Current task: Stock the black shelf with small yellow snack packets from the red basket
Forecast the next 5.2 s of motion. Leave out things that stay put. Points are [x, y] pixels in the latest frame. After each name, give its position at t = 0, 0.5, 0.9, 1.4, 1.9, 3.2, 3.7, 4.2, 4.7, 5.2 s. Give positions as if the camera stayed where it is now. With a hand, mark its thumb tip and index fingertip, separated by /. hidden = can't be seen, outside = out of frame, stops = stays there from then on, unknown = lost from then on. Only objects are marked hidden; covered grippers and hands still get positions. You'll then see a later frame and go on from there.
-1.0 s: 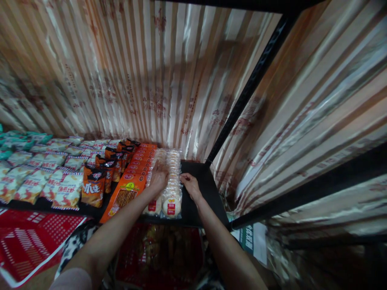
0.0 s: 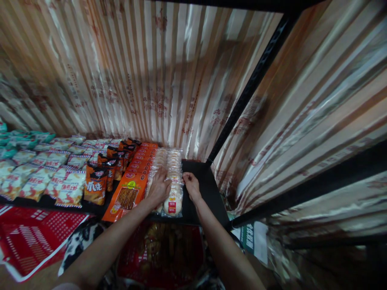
left hand: [169, 185]/[172, 184] [166, 181]/[169, 181] [165, 177]/[167, 179] [166, 177]/[168, 178] [164, 178]/[167, 180] [167, 209]/[172, 199] [168, 207]/[172, 198] [169, 206]/[172, 198] [167, 214]/[172, 204] [169, 211]/[172, 203]
right hand: [183, 174]/[184, 176] [181, 179]/[182, 181] [182, 180]/[183, 181] [185, 181]/[185, 182] [181, 183]/[182, 185] [181, 190]/[181, 190] [181, 194]/[184, 189] [176, 206]/[180, 193] [175, 206]/[179, 194] [184, 191]/[187, 184]

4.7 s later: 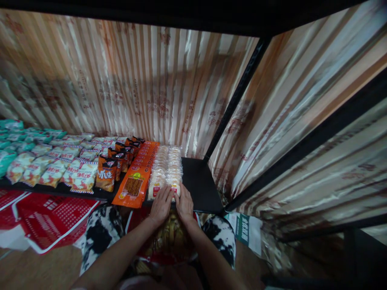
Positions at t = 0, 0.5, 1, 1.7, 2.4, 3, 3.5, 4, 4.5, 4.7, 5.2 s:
left hand: [169, 199]/[173, 191] [170, 197]/[174, 191] [170, 198]/[174, 191] [171, 198]/[174, 190] [170, 199]/[174, 190] [153, 195]/[155, 185] [153, 191]/[155, 182] [154, 192]/[155, 183] [155, 194]/[156, 184] [155, 195]/[157, 184] [160, 188]/[156, 177]
right hand: [176, 193]/[180, 184] [184, 180]/[187, 176] [183, 179]/[185, 176] [175, 184]/[174, 175] [179, 194]/[182, 183] [156, 206]/[156, 193] [157, 204]/[156, 193] [158, 204]/[157, 193] [159, 204]/[157, 193] [159, 205]/[158, 193] [183, 186]/[188, 178]

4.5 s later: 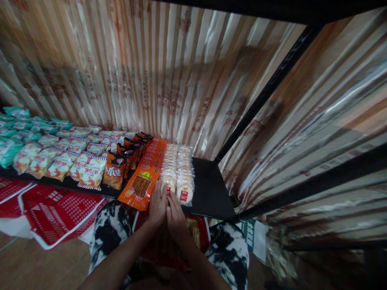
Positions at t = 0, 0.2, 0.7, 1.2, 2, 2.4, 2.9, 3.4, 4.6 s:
left hand: [165, 196]/[166, 185] [165, 196]/[166, 185] [171, 190]/[167, 178] [172, 191]/[169, 178] [133, 191]/[134, 182] [134, 191]/[134, 183] [133, 191]/[133, 185] [132, 192]/[134, 186] [139, 193]/[142, 188]
right hand: [169, 207]/[168, 195] [170, 208]/[168, 196] [196, 190]/[200, 181] [191, 188]/[196, 181] [147, 203]/[149, 190] [142, 192]/[146, 182] [143, 188]/[148, 180] [142, 189]/[148, 180] [142, 181]/[146, 172]

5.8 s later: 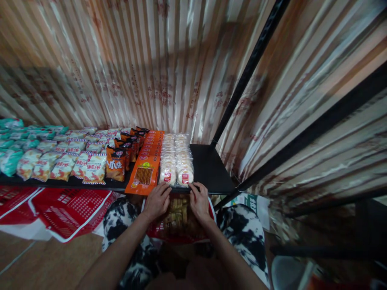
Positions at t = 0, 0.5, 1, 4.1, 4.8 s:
right hand: [194, 193]/[189, 184] [194, 192]/[188, 183] [194, 192]/[189, 181] [198, 208]/[196, 201] [188, 208]/[188, 204]

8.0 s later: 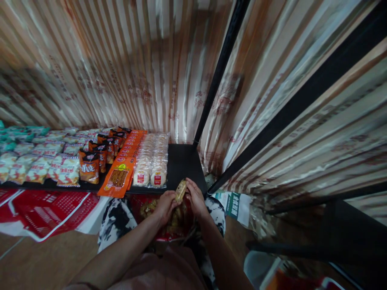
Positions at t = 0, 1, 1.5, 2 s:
small yellow snack packet: [181, 191] [181, 183] [181, 178] [183, 176]
left hand: [178, 195]/[176, 193] [183, 187]/[180, 186] [178, 174]/[177, 179] [182, 170]/[181, 174]
right hand: [187, 182]/[185, 179] [182, 172]/[184, 174] [186, 172]/[185, 181] [189, 174]/[186, 170]

